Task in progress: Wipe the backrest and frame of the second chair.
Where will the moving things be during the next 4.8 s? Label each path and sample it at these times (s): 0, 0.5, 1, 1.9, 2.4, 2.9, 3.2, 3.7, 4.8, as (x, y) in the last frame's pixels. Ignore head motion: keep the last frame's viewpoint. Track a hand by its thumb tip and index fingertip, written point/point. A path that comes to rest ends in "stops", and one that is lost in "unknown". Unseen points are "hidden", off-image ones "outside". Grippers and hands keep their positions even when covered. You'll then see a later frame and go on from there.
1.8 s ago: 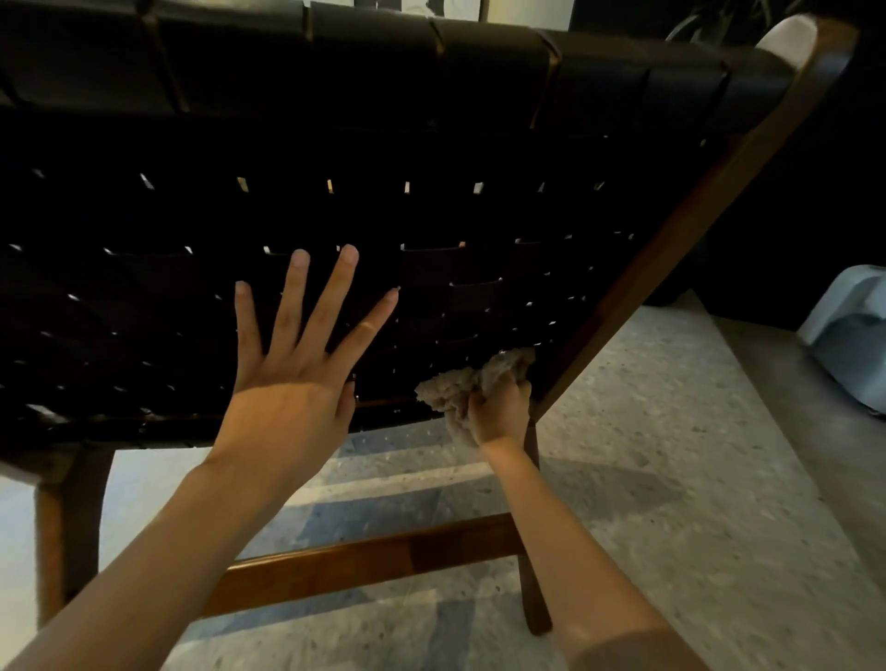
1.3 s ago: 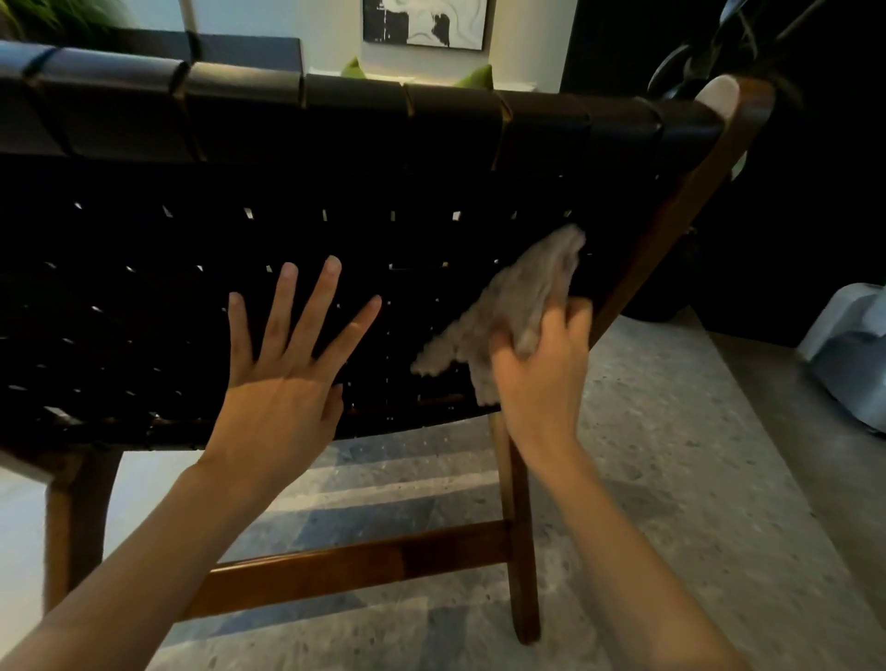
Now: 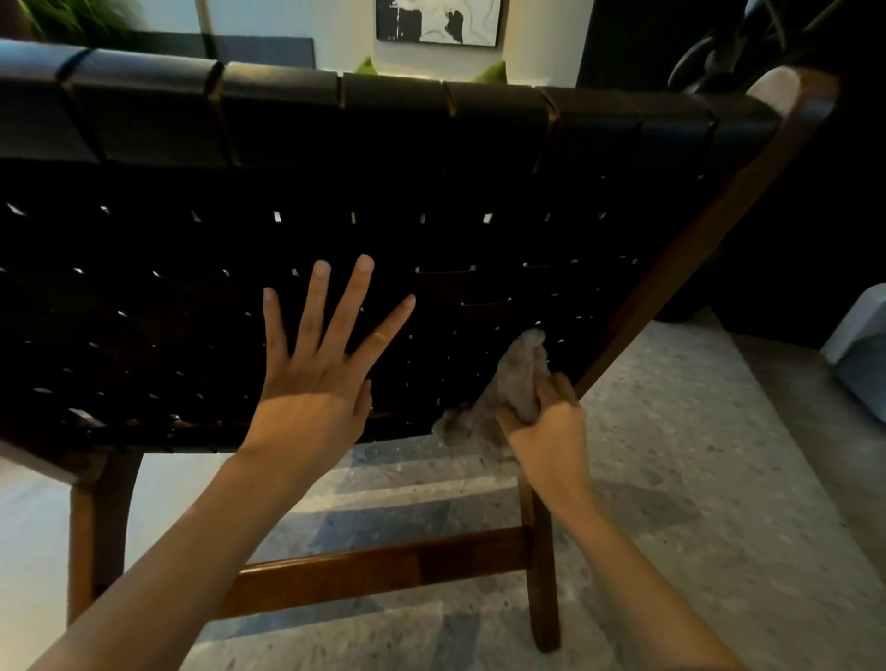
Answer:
grey fluffy cleaning cloth: (501, 394) (518, 247) (481, 347) (490, 308) (442, 240) (423, 378) (423, 412) (401, 235) (381, 411)
left hand: (358, 372)/(399, 289) (348, 346)/(381, 267) (351, 348)/(389, 273) (312, 352)/(340, 259) (313, 342)/(338, 254) (310, 344)/(337, 261) (310, 343)/(337, 261) (254, 351)/(259, 250) (227, 357)/(250, 274)
right hand: (503, 404)/(518, 378) (508, 271)/(517, 205) (477, 381)/(461, 343) (502, 319)/(524, 280) (432, 255)/(443, 219) (431, 390)/(395, 371) (428, 422)/(398, 414) (407, 247)/(375, 199) (350, 418)/(324, 402)

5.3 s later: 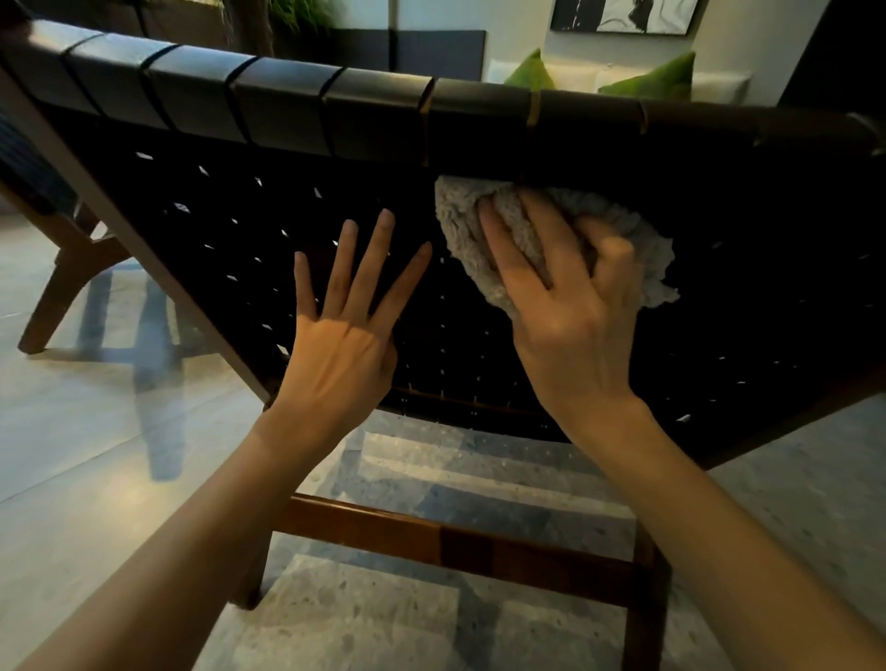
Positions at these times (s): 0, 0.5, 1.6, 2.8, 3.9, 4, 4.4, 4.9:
grey fluffy cleaning cloth: (533, 238) (498, 337) (617, 431) (455, 265) (432, 318) (430, 338) (422, 381) (359, 248)
left hand: (386, 332)/(417, 243) (376, 327)/(401, 242) (426, 349)/(411, 257) (320, 371)/(304, 265) (344, 364)/(322, 281) (341, 363)/(321, 279) (320, 368)/(324, 291) (289, 327)/(283, 241)
right hand: (523, 245)/(501, 200) (467, 367)/(438, 333) (601, 460)/(581, 433) (496, 317)/(457, 237) (416, 341)/(375, 310) (419, 364)/(377, 334) (405, 404)/(373, 380) (377, 272)/(346, 205)

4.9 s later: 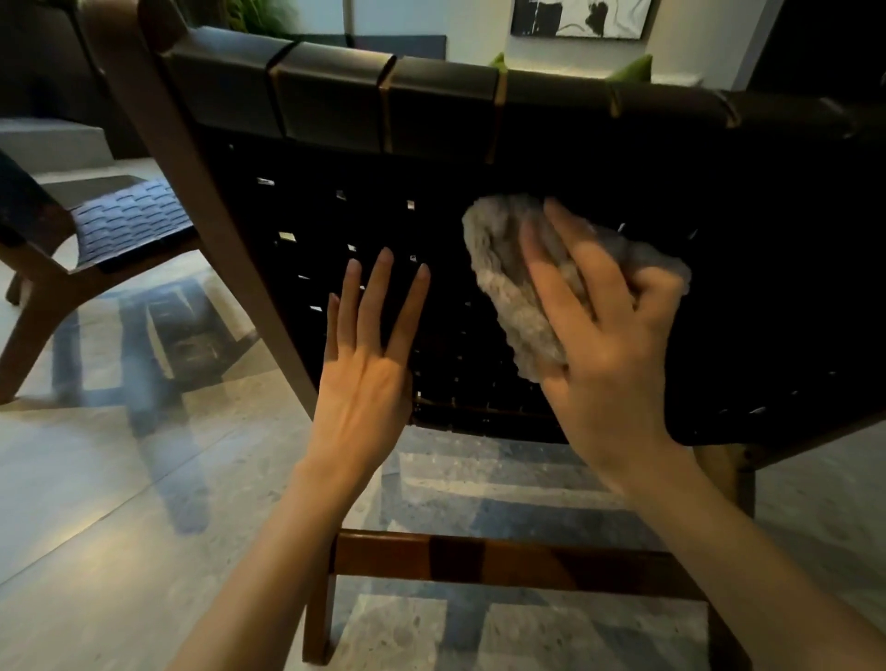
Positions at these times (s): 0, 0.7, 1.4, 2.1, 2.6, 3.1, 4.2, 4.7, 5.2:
grey fluffy cleaning cloth: (543, 274) (501, 365) (516, 322) (463, 298) (454, 391) (344, 211) (395, 338) (380, 343) (390, 361)
left hand: (395, 358)/(410, 268) (357, 379)/(385, 299) (342, 381)/(355, 300) (308, 338)/(251, 266) (292, 348)/(233, 277) (289, 323)/(238, 246) (285, 371)/(231, 287) (289, 387)/(240, 304) (295, 380)/(243, 303)
right hand: (548, 297)/(546, 229) (480, 376)/(439, 354) (504, 342)/(489, 302) (420, 309)/(374, 280) (407, 414)/(382, 393) (335, 225)/(328, 186) (361, 356)/(330, 321) (365, 369)/(349, 318) (363, 398)/(335, 342)

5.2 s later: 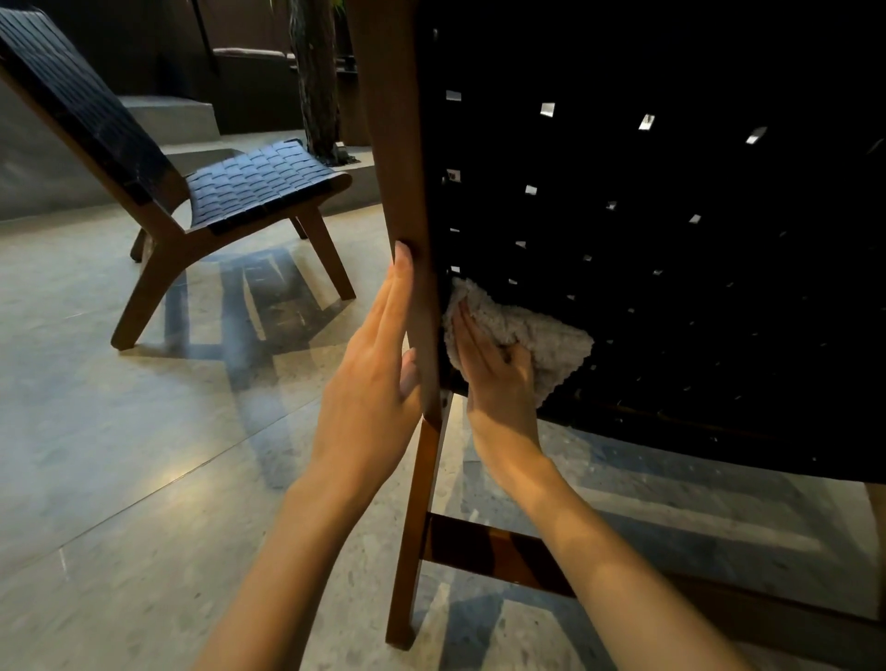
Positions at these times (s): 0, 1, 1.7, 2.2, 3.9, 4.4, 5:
grey fluffy cleaning cloth: (518, 340) (535, 385) (688, 418) outside (456, 197) (470, 341) (462, 387)
left hand: (431, 351)/(400, 252) (444, 429)/(402, 337) (571, 461)/(583, 393) (613, 475)/(619, 403) (395, 286)/(362, 195) (387, 339)/(388, 238) (404, 377)/(402, 296)
right hand: (481, 379)/(461, 313) (499, 451)/(488, 403) (657, 444)/(629, 413) outside/(847, 450) (471, 189)/(485, 96) (457, 357)/(446, 284) (453, 408)/(451, 390)

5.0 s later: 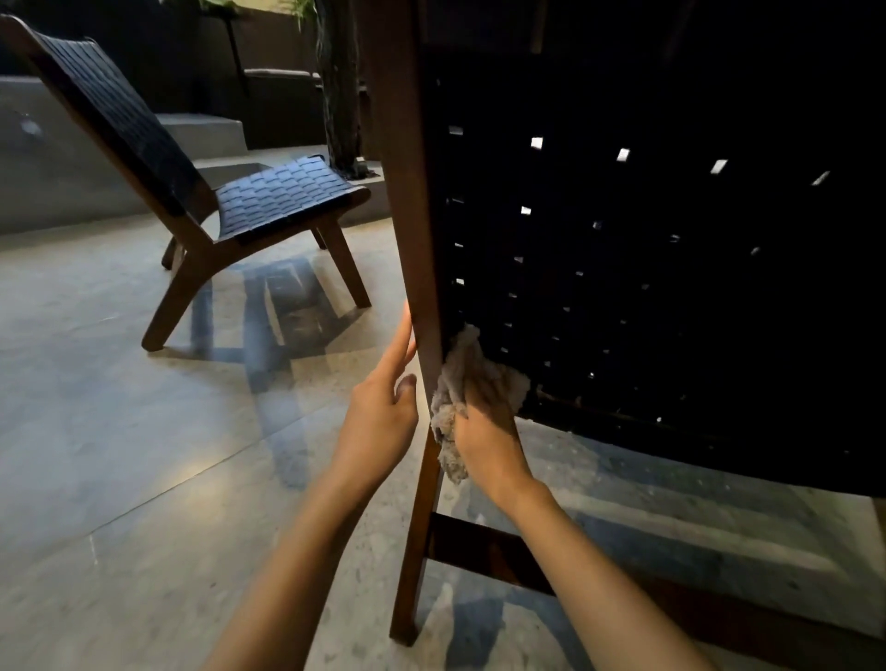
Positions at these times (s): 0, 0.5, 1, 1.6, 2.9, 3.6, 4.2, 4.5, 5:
grey fluffy cleaning cloth: (468, 390) (496, 469) (501, 542) (432, 575) (402, 72) (449, 389) (429, 489) (437, 457) (436, 453)
left hand: (412, 377)/(412, 303) (428, 412)/(413, 337) (493, 503)/(485, 471) (442, 554)/(437, 530) (395, 20)/outside (437, 391)/(427, 368) (402, 443)/(393, 438) (413, 418)/(407, 419) (438, 428)/(444, 420)
right hand: (459, 410)/(457, 393) (491, 468)/(462, 436) (534, 519)/(534, 494) (503, 499)/(488, 491) (451, 93)/(481, 67) (454, 386)/(463, 368) (476, 451)/(479, 447) (474, 437)/(477, 436) (453, 421)/(447, 425)

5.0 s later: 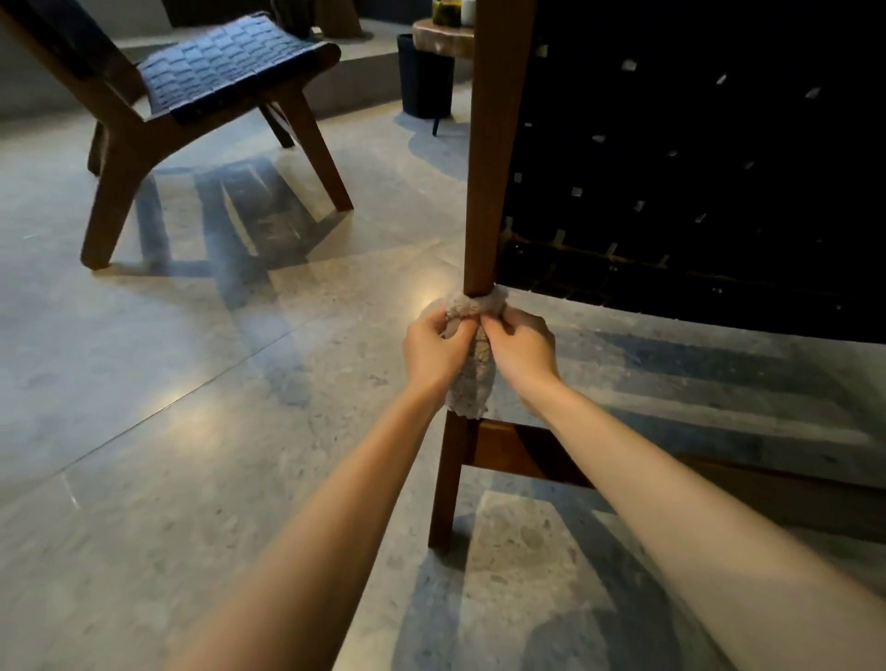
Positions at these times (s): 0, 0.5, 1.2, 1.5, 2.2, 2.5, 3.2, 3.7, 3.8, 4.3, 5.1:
grey fluffy cleaning cloth: (471, 346) (458, 433) (439, 520) (487, 469) (475, 443) (482, 443) (517, 457) (476, 445) (480, 444) (620, 467) (875, 506)
left hand: (472, 315)/(480, 306) (455, 420)/(458, 423) (437, 533)/(446, 533) (468, 480)/(462, 482) (455, 451)/(455, 388) (466, 446)/(479, 385) (462, 430)/(461, 369) (470, 440)/(474, 381) (466, 443)/(478, 386) (591, 461)/(596, 402) (839, 487)/(832, 447)
right hand: (491, 306)/(481, 313) (473, 414)/(466, 409) (462, 531)/(471, 511) (533, 429)/(541, 401) (462, 475)/(477, 392) (472, 461)/(479, 407) (510, 484)/(514, 404) (474, 452)/(478, 405) (487, 468)/(490, 418) (632, 506)/(634, 447) (882, 532)/outside

